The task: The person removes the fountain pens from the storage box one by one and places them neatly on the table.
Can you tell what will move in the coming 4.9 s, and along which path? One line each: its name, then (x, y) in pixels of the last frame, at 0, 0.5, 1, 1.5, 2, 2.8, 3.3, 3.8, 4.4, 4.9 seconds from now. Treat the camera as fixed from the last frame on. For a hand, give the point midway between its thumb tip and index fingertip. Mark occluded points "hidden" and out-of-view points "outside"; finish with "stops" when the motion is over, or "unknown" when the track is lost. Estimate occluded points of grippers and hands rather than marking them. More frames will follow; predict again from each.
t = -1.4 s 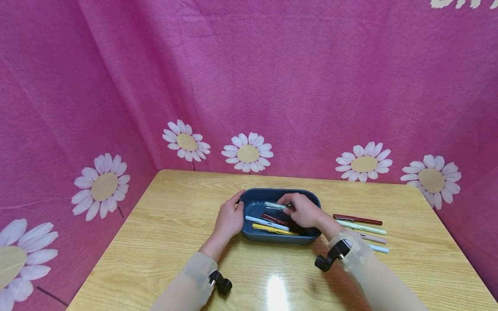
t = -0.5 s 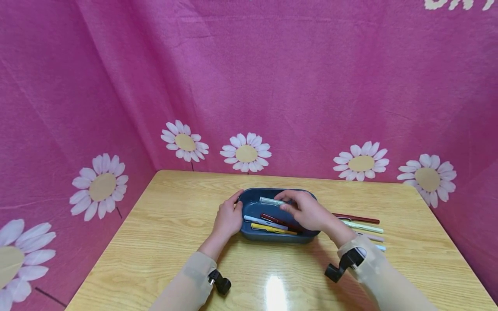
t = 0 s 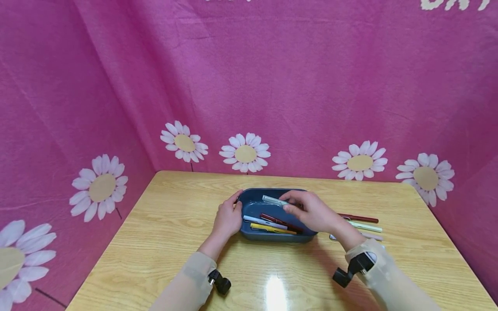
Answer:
gray-green fountain pen: (279, 202) (284, 206) (296, 211) (316, 216) (336, 226) (347, 243) (349, 251) stops
right hand: (283, 203) (290, 206) (300, 211) (319, 217) (338, 227) (348, 243) (350, 248) (352, 247) stops

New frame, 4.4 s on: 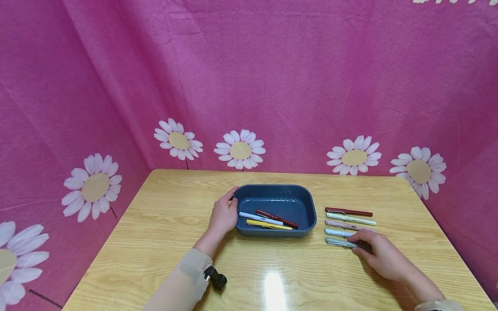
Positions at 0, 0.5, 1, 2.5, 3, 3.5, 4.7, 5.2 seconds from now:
gray-green fountain pen: (345, 244) (345, 244) (345, 245) (369, 248) stops
right hand: (348, 242) (349, 242) (349, 242) (330, 220) (320, 215) (307, 208) (284, 203) (277, 204)

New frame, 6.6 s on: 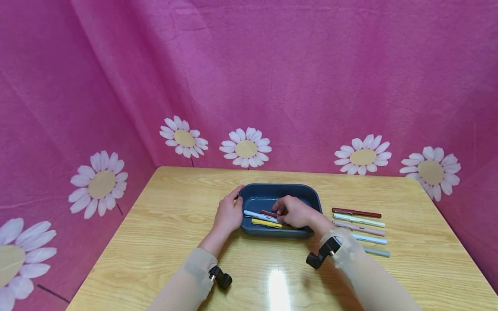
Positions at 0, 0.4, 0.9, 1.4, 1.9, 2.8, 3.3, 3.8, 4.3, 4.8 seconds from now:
dark red fountain pen: (275, 215) (275, 210) (276, 206) (277, 207) (282, 208) (295, 210) (306, 214) (323, 221) (336, 233) (348, 245)
right hand: (278, 212) (279, 209) (280, 205) (280, 206) (286, 208) (300, 211) (310, 215) (326, 223) (337, 234) (348, 244)

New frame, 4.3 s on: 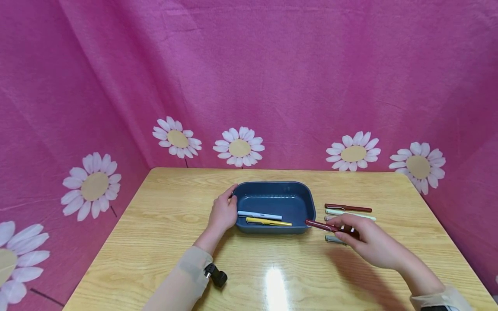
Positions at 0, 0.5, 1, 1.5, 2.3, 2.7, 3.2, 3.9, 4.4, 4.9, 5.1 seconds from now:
dark red fountain pen: (326, 227) (340, 240) (349, 251) (349, 256) (344, 252) stops
right hand: (328, 228) (339, 238) (348, 248) (351, 250) (347, 246) (336, 231) (318, 214) (302, 203) (291, 199) (286, 199) (284, 199)

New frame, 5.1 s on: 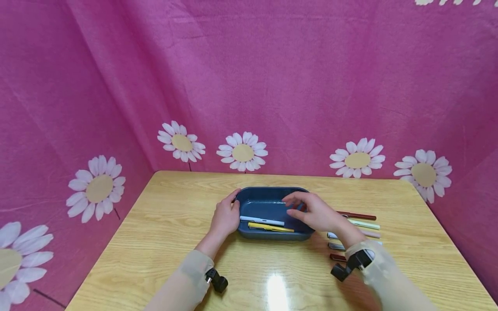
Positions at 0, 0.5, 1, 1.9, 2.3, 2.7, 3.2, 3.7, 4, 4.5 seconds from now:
light blue fountain pen: (261, 220) (261, 220) (261, 220) (261, 220) (261, 220) (260, 217) (265, 208) (272, 207) (279, 208) (287, 210)
right hand: (286, 204) (280, 204) (274, 205) (266, 213) (265, 214) (266, 214) (273, 208) (279, 207) (285, 208) (293, 211)

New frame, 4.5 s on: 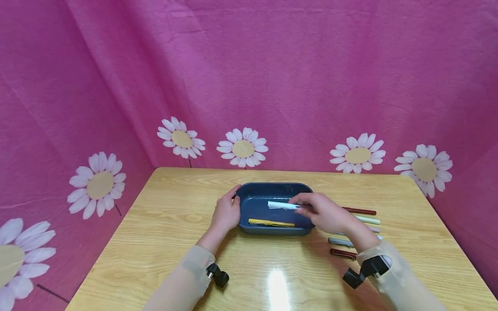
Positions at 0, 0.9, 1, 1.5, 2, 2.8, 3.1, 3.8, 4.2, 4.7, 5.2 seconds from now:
light blue fountain pen: (288, 206) (311, 216) (313, 217) (326, 227) (339, 239) (347, 258) (350, 264) stops
right hand: (294, 207) (317, 217) (319, 219) (331, 228) (344, 239) (352, 256) (355, 261) (358, 265) (358, 265) (357, 263) (348, 252)

